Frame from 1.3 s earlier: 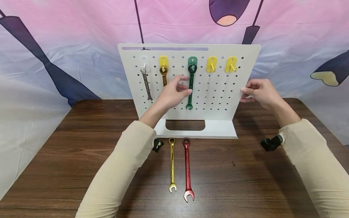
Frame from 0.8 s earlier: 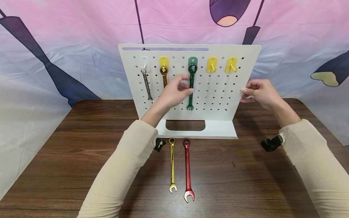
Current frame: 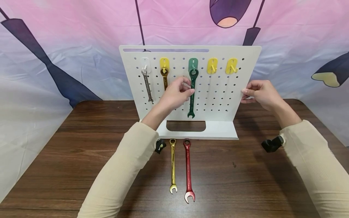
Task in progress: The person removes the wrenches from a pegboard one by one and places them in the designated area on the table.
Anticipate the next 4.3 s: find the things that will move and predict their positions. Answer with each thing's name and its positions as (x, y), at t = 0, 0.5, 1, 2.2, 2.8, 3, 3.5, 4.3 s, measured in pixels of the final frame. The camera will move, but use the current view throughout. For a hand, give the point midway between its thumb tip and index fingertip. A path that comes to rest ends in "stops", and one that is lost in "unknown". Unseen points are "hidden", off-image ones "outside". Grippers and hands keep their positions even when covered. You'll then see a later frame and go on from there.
green combination wrench: (193, 93) (193, 96) (193, 98) (195, 99) (191, 108) (188, 111) (180, 122) (169, 134)
left hand: (189, 88) (189, 89) (190, 90) (191, 88) (187, 97) (184, 100) (175, 111) (164, 123)

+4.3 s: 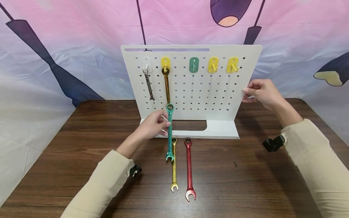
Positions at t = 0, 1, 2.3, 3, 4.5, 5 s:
green combination wrench: (170, 133) (163, 148) (157, 166) stops
left hand: (165, 122) (156, 137) (153, 155) (152, 155) (154, 152) (153, 143)

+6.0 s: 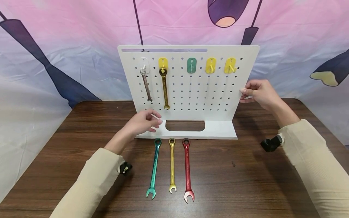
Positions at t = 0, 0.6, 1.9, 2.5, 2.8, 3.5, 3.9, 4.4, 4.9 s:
large gold combination wrench: (165, 88) (165, 88) (165, 88) (165, 89) (165, 92) (166, 96) stops
left hand: (156, 120) (156, 107) (160, 86) (161, 82) (161, 82) (161, 85) (161, 86) (161, 85) (161, 83)

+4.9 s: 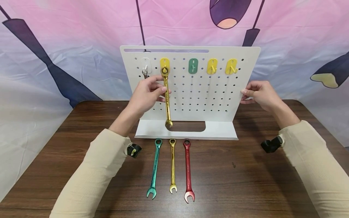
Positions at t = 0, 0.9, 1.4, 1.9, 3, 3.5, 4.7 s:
large gold combination wrench: (167, 98) (167, 100) (163, 110) (157, 118) (146, 138) (144, 147) (140, 164)
left hand: (162, 83) (163, 85) (159, 96) (151, 106) (140, 126) (139, 134) (138, 151)

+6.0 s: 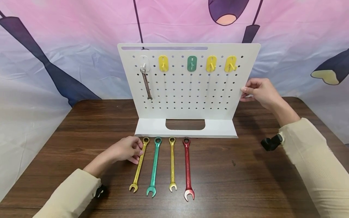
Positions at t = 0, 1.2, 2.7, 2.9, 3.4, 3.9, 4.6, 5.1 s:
left hand: (138, 151) (136, 148) (136, 114) (135, 110) (137, 101) (140, 92) (141, 82) (141, 81)

